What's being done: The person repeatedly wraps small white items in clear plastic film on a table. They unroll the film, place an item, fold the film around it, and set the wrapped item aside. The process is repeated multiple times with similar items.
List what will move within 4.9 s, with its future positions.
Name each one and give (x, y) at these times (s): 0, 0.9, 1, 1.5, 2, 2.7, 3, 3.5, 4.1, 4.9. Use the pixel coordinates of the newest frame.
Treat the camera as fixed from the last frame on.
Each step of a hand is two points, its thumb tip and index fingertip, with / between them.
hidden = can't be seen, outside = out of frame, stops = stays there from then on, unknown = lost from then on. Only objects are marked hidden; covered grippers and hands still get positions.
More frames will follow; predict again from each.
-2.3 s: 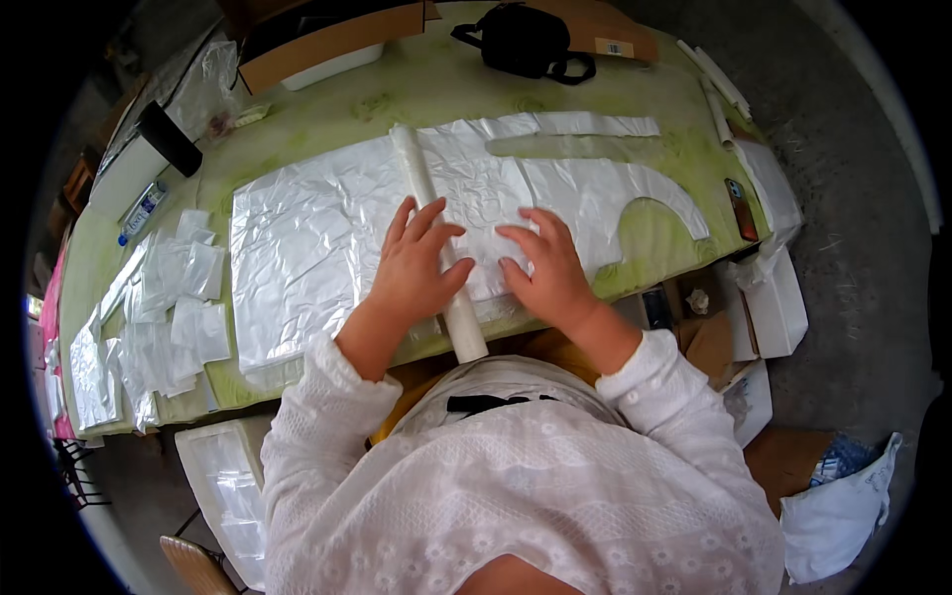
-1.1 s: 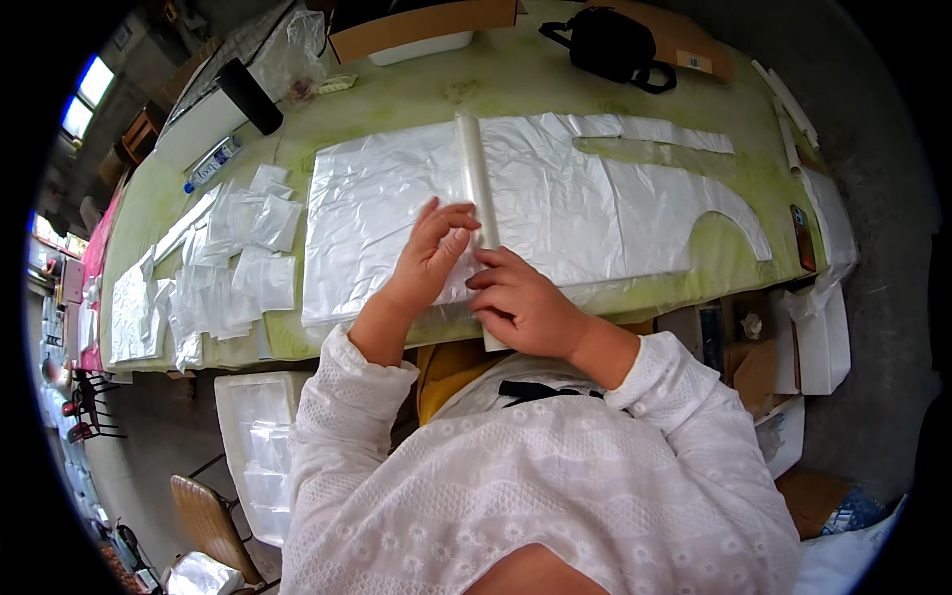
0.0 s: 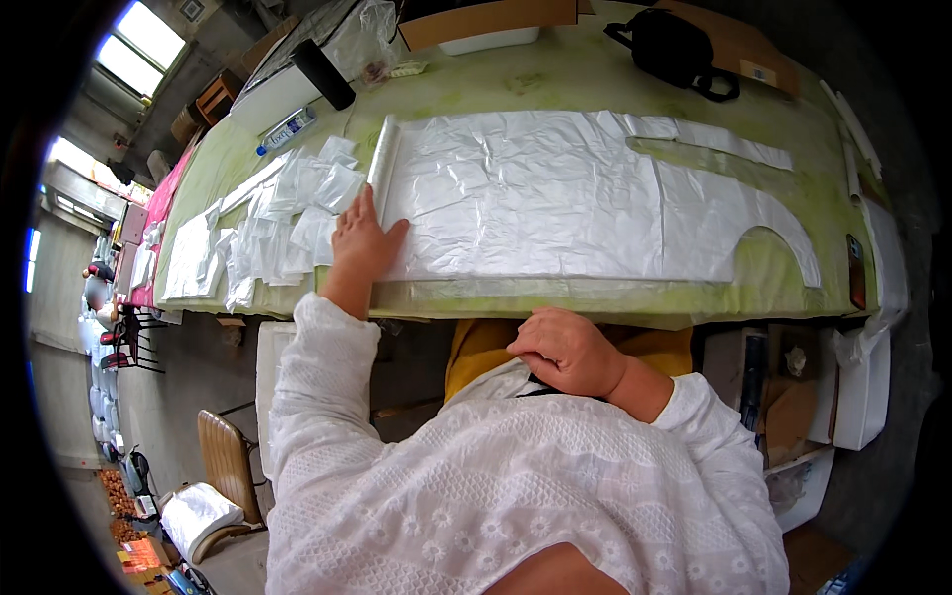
white roller tube: (372, 208) (526, 229) (520, 230) (539, 234) (634, 296) (590, 204) (610, 182) (627, 199) stops
thin white plastic apron: (375, 198) (521, 197) (510, 197) (515, 183) (507, 188) (521, 252) (539, 264) (543, 275) (535, 227) (547, 273)
left hand: (402, 223)/(364, 187) (536, 234)/(519, 179) (517, 214)/(505, 176) (533, 174)/(500, 135) (508, 160)/(511, 149) (523, 292)/(531, 288) (546, 352)/(561, 335) (500, 357)/(521, 324) (534, 262)/(519, 265) (551, 328)/(551, 254)
right hand: (527, 355)/(518, 352) (534, 323)/(541, 282) (538, 326)/(539, 284) (562, 316)/(560, 278) (681, 406)/(676, 359) (651, 261)/(654, 231) (661, 248)/(660, 206) (561, 306)/(545, 281) (559, 243)/(565, 242) (569, 298)/(572, 286)

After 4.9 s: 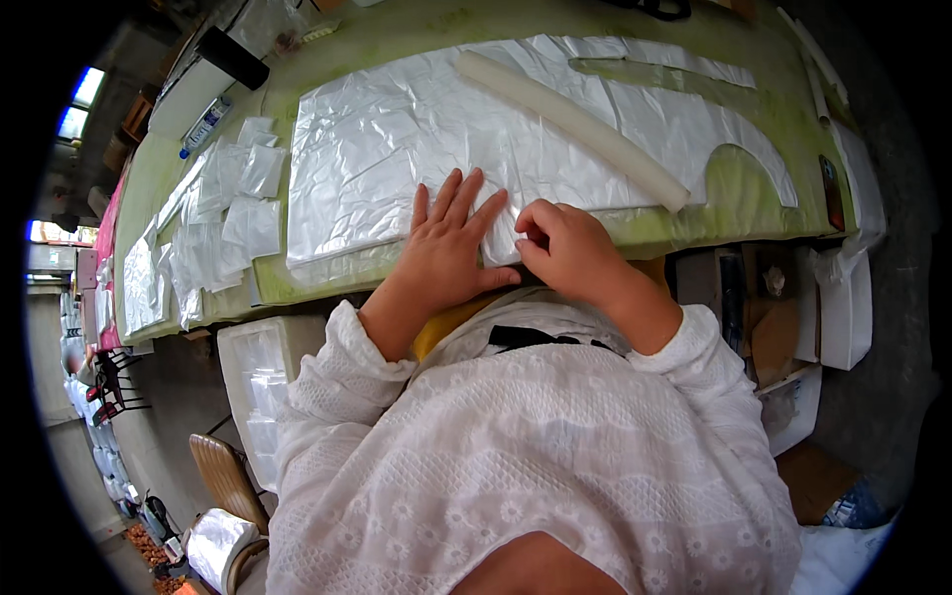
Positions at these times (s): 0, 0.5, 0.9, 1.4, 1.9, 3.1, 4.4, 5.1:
white roller tube: (577, 125) (577, 125) (577, 125) (577, 125) (577, 125) (577, 122) (593, 152) (567, 146)
thin white plastic apron: (498, 216) (503, 210) (494, 184) (496, 184) (482, 237) (248, 237) (254, 229) (254, 229)
thin white plastic apron: hidden hidden hidden hidden hidden hidden (565, 153) (492, 148)
left hand: (511, 275)/(499, 195) (475, 225)/(483, 198) (472, 201)/(462, 194) (506, 211)/(500, 166) (463, 286)/(461, 277) (265, 226)/(264, 215) (633, 184)/(627, 156) (344, 133)/(339, 121)
right hand: (526, 240)/(528, 227) (531, 211)/(516, 199) (519, 186)/(529, 186) (512, 174)/(507, 149) (497, 233)/(489, 200) (589, 206)/(581, 182) (677, 218)/(694, 208) (590, 275)/(593, 261)

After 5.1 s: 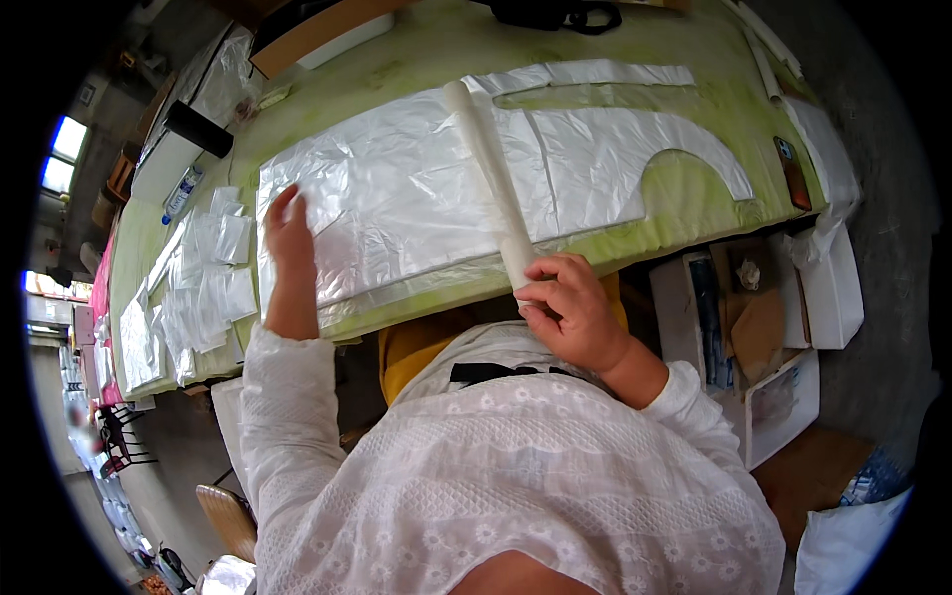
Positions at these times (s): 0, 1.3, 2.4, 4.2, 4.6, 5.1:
white roller tube: (494, 186) (458, 203) (438, 208) (390, 222) (355, 231) (277, 257)
thin white plastic apron: (439, 193) (438, 182) (432, 184) (377, 195) (346, 202) (273, 237)
left hand: (301, 197)/(296, 186) (471, 216)/(472, 196) (448, 234)/(445, 216) (388, 264)/(384, 236) (373, 241)/(366, 211) (288, 262)/(264, 228)
right hand: (528, 308)/(526, 295) (498, 221)/(494, 194) (551, 163)/(555, 120) (431, 261)/(410, 225) (379, 307)/(367, 287) (449, 313)/(435, 305)

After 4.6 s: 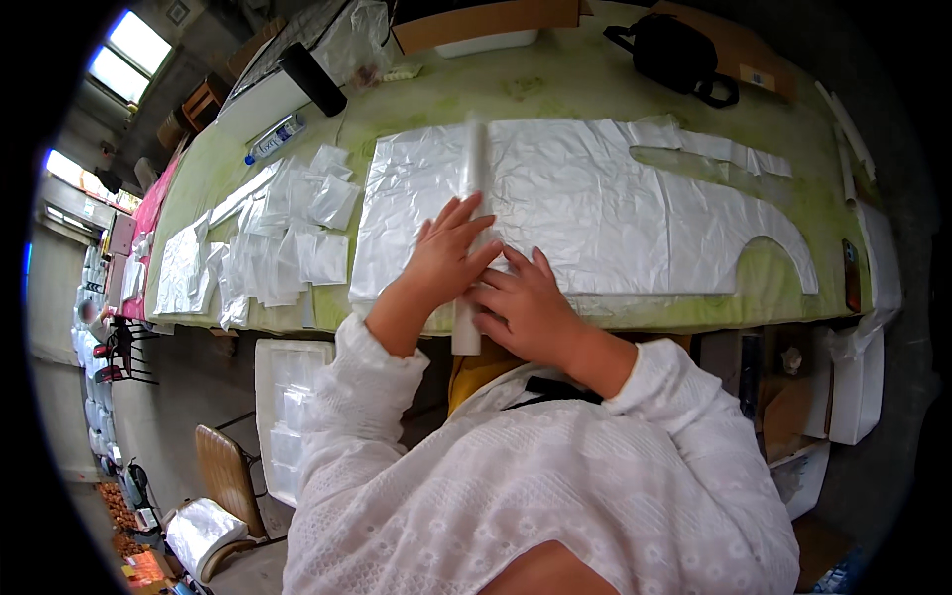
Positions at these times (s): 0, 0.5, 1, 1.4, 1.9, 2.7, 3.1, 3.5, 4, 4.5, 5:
white roller tube: (470, 235) (369, 236) (360, 227) (513, 239) (570, 255) (585, 215) (614, 192) (632, 207) stops
thin white plastic apron: (473, 205) (376, 213) (365, 205) (512, 205) (515, 168) (522, 259) (545, 260) (540, 280) (545, 285) (527, 230) (538, 254)
left hand: (489, 250)/(485, 219) (384, 244)/(365, 203) (383, 212)/(346, 178) (519, 205)/(475, 168) (530, 162)/(498, 132) (535, 228)/(534, 222) (546, 327)/(556, 318) (533, 364)/(551, 349) (531, 305)/(537, 272) (529, 262)/(518, 253) (556, 290)/(525, 234)
right hand: (485, 316)/(478, 294) (552, 339)/(542, 329) (552, 338)/(545, 330) (530, 337)/(552, 273) (610, 382)/(611, 338) (646, 278)/(653, 245) (652, 275)/(654, 228) (565, 320)/(542, 287) (565, 292)/(556, 281) (552, 243)/(563, 248) (554, 258)/(562, 236)

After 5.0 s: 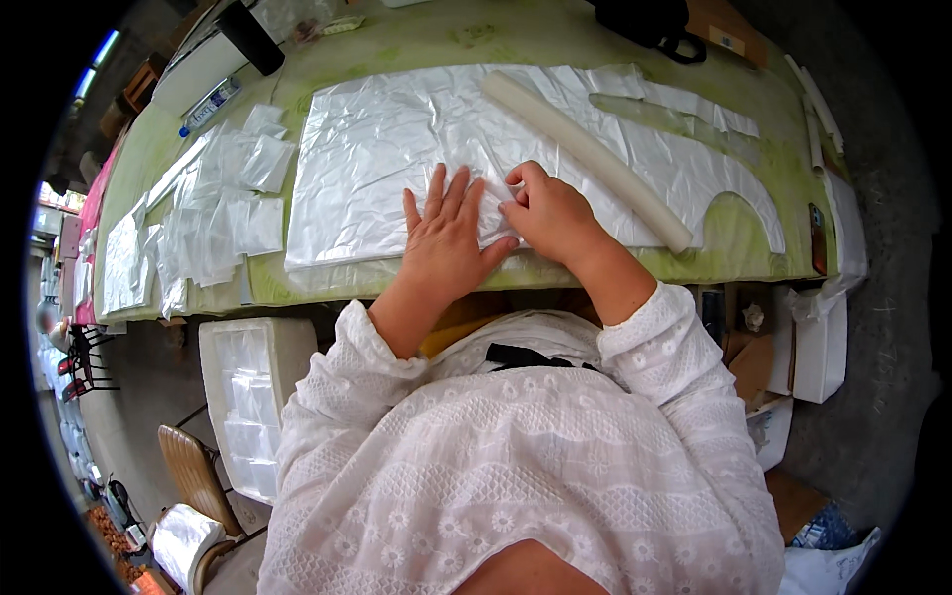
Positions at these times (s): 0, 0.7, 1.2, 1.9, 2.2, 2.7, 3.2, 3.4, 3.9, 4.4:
white roller tube: (592, 155) (592, 155) (592, 155) (592, 155) (592, 155) (592, 155) (584, 149) (584, 158) (573, 171) (569, 199)
thin white plastic apron: (492, 201) (528, 250) (532, 214) (530, 211) (507, 274) (306, 240) (252, 228) (249, 224) (267, 215) (267, 215)
left hand: (510, 243)/(475, 183) (500, 291)/(523, 243) (499, 223)/(492, 220) (516, 289)/(520, 240) (488, 316)/(476, 295) (304, 243)/(308, 217) (280, 224)/(282, 205) (272, 224)/(276, 205) (467, 220)/(488, 184) (593, 243)/(607, 200)
right hand: (507, 209)/(515, 186) (554, 272)/(541, 250) (542, 229)/(554, 233) (544, 220)/(541, 181) (527, 281)/(520, 239) (536, 300)/(525, 276) (635, 236)/(636, 206) (632, 245)/(638, 207) (585, 273)/(610, 223) (653, 288)/(666, 265)

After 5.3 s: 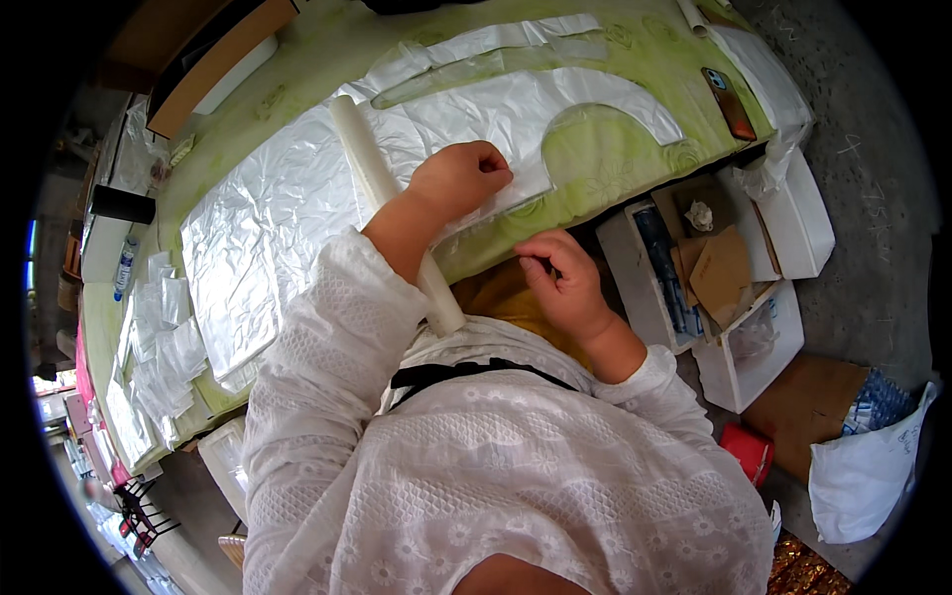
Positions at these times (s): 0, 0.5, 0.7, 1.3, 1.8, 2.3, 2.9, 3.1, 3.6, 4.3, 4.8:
white roller tube: (393, 213) (393, 213) (393, 213) (393, 213) (393, 213) (393, 213) (393, 213) (374, 234) (330, 256) (239, 314) (226, 329)
thin white plastic apron: (446, 156) (470, 151) (472, 152) (471, 159) (456, 164) (353, 201) (373, 205) (380, 206) (345, 211) (243, 270) (224, 283)
left hand: (506, 179)/(497, 173) (494, 158)/(490, 163) (498, 163)/(491, 166) (460, 131)/(461, 140) (463, 114)/(460, 122) (271, 217)/(256, 204) (364, 223)/(347, 186) (345, 213)/(331, 176) (319, 258)/(310, 239) (242, 328)/(220, 293) (233, 340)/(202, 312)
right hand: (527, 261)/(522, 251) (526, 151)/(525, 128) (521, 157)/(528, 128) (547, 163)/(546, 140) (494, 135)/(473, 115) (543, 103)/(566, 67) (443, 233)/(428, 213) (375, 315)/(359, 303) (376, 340)/(363, 336) (403, 333)/(387, 331) (411, 325)/(398, 322)

